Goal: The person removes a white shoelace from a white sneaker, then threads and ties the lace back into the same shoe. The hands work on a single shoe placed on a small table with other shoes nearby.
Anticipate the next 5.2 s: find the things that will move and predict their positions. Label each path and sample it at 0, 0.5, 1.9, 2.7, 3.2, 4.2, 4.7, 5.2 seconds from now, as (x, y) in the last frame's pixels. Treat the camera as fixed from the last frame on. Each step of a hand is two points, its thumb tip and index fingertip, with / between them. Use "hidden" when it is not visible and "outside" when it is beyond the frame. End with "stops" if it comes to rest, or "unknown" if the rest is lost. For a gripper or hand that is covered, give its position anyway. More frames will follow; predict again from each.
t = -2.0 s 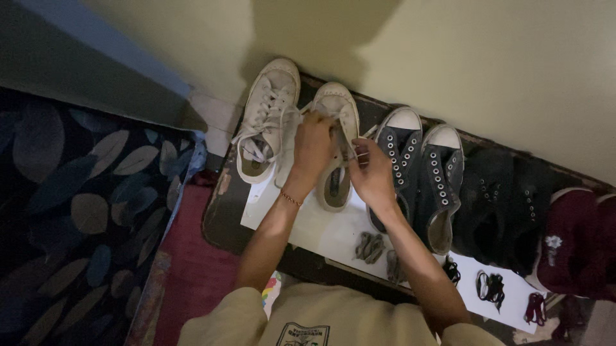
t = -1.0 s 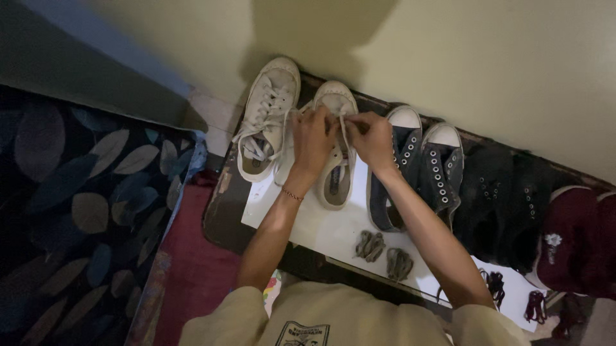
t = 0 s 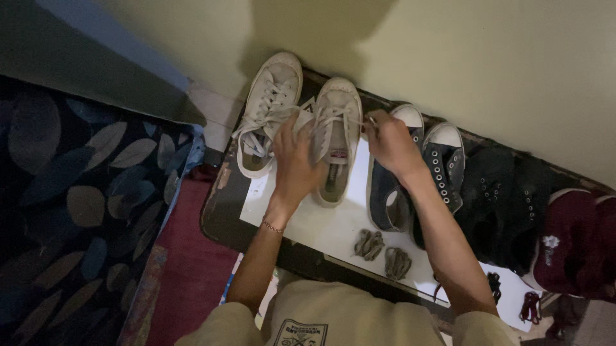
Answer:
white shoelace: (345, 116) (361, 117) (379, 122) (360, 131) (347, 126) (345, 126) (349, 126) (403, 146)
left hand: (322, 161)/(311, 120) (320, 159)/(309, 123) (322, 158)/(309, 127) (319, 162)/(313, 133) (323, 127)/(316, 126) (313, 122)/(309, 126) (316, 133)/(313, 120) (397, 145)/(404, 137)
right hand: (370, 124)/(370, 120) (405, 106)/(387, 109) (418, 114)/(396, 121) (402, 129)/(413, 120) (353, 134)/(358, 128) (367, 130)/(369, 139) (400, 145)/(397, 153) (430, 157)/(426, 165)

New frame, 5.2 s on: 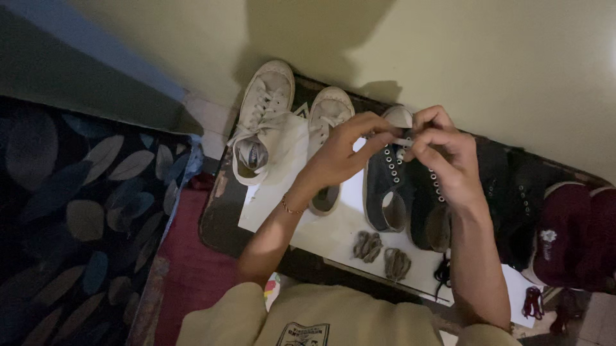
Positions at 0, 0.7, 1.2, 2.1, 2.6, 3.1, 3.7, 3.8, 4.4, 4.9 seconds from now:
white shoelace: (390, 139) (396, 124) (375, 119) (356, 130) (332, 126) (337, 131) (342, 133) (342, 132) (339, 127) (328, 123)
left hand: (384, 139)/(390, 131) (344, 107)/(338, 108) (328, 136)/(320, 115) (319, 153)/(313, 132) (313, 133)/(312, 125) (297, 126)/(298, 126) (309, 139)/(307, 136) (309, 137)/(308, 135) (309, 133)/(309, 128) (305, 140)/(303, 138)
right hand: (415, 149)/(414, 157) outside/(583, 199) (511, 111)/(507, 115) (330, 139)/(330, 134) (327, 137)/(326, 129) (331, 162)/(332, 148) (336, 180)/(333, 169) (337, 182)/(333, 169) (331, 186)/(334, 167) (329, 187)/(332, 167)

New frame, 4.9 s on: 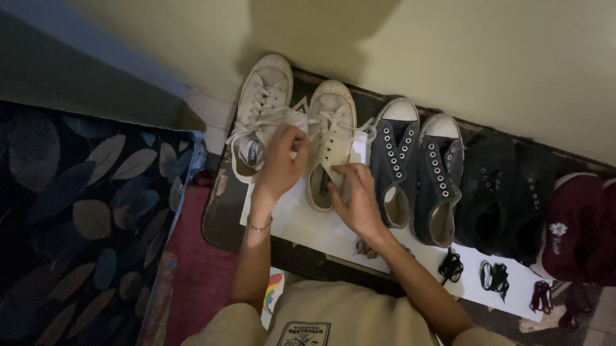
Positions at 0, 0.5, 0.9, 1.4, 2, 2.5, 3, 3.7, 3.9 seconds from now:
white shoelace: (329, 123) (321, 123) (325, 121) (321, 125) (305, 138) (325, 122) (325, 122) (321, 120) (319, 119)
left hand: (306, 141)/(304, 139) (305, 133)/(302, 125) (305, 143)/(303, 135) (288, 158)/(280, 158) (268, 180)/(259, 176) (316, 171)/(302, 142) (309, 153)/(310, 124) (311, 138)/(313, 124) (311, 134)/(312, 125)
right hand: (331, 188)/(334, 168) (331, 188)/(335, 168) (331, 188)/(336, 164) (338, 180)/(344, 157) (337, 180)/(345, 155) (333, 161)/(342, 139) (337, 170)/(346, 137) (335, 134)/(334, 123) (334, 133)/(332, 124)

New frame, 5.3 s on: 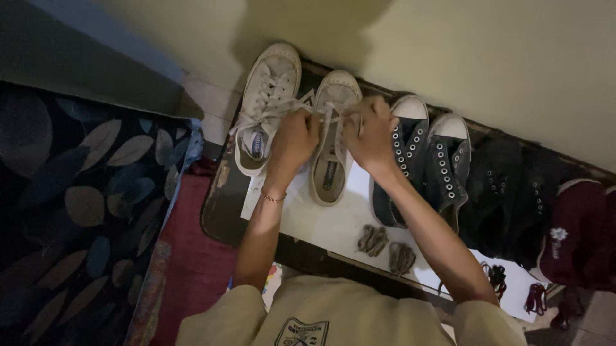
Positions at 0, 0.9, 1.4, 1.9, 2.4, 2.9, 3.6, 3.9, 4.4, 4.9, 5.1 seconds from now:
white shoelace: (327, 111) (321, 111) (300, 117) (295, 131) (294, 126) (293, 132) (315, 112) (310, 111) (298, 114) (315, 109) (326, 108)
left hand: (317, 115)/(312, 124) (313, 116)/(312, 106) (292, 93)/(302, 79) (290, 82)/(303, 70) (280, 66)/(296, 56) (265, 51)/(275, 39) (325, 122)/(324, 114) (325, 129)/(327, 123) (336, 127)/(337, 124) (338, 126)/(332, 119) (336, 124)/(333, 120)
right hand: (346, 126)/(344, 115) (341, 168)/(347, 145) (307, 130)/(310, 110) (303, 150)/(308, 120) (293, 171)/(297, 168) (300, 195)/(299, 191) (340, 171)/(349, 145) (346, 167)/(352, 142) (351, 165)/(354, 143) (354, 133)/(356, 121) (349, 128)/(351, 122)

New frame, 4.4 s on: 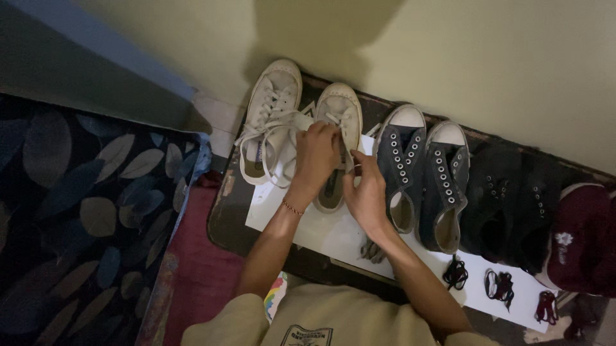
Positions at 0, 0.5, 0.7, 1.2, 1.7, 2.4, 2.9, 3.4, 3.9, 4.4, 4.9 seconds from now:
white shoelace: (298, 125) (314, 120) (326, 119) (336, 127) (343, 130) (342, 129) (344, 133) (354, 139) (362, 143) (369, 144) (353, 138)
left hand: (336, 137)/(338, 134) (338, 136)/(332, 129) (336, 134)/(333, 130) (325, 168)/(317, 132) (316, 165)/(305, 131) (315, 164)/(300, 131) (316, 163)/(301, 130) (316, 164)/(302, 132) (318, 163)/(306, 132) (336, 143)/(339, 123) (333, 140)/(333, 135)
right hand: (351, 173)/(353, 151) (354, 142)/(356, 130) (349, 137)/(351, 131) (400, 121)/(394, 130) (373, 142)/(377, 131) (413, 116)/(404, 126) (363, 154)/(371, 147) (395, 161)/(402, 158) (423, 168)/(433, 171) (402, 149)/(434, 141) (350, 142)/(353, 138)

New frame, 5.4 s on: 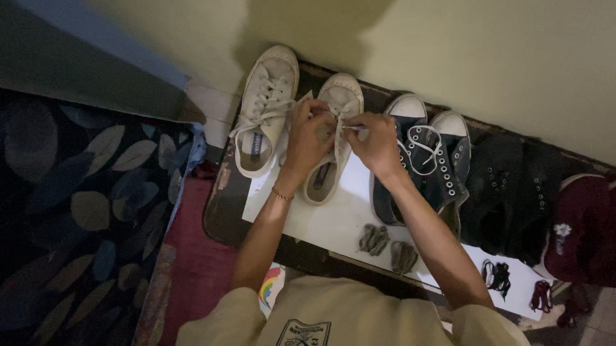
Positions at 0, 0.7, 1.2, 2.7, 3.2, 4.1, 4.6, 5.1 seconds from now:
white shoelace: (346, 126) (345, 124) (346, 127) (353, 132) (374, 138) (357, 140) (337, 131) (334, 128)
left hand: (335, 136)/(332, 128) (333, 148)/(330, 116) (327, 134)/(315, 115) (282, 131)/(278, 133) (248, 129)/(247, 135) (321, 163)/(315, 139) (318, 155)/(313, 137) (318, 154)/(313, 137)
right hand: (348, 131)/(347, 125) (352, 136)/(352, 135) (347, 137)/(354, 128) (413, 151)/(408, 158) (564, 213)/(530, 211) (476, 118)/(474, 109) (340, 144)/(339, 134) (329, 139)/(331, 133)

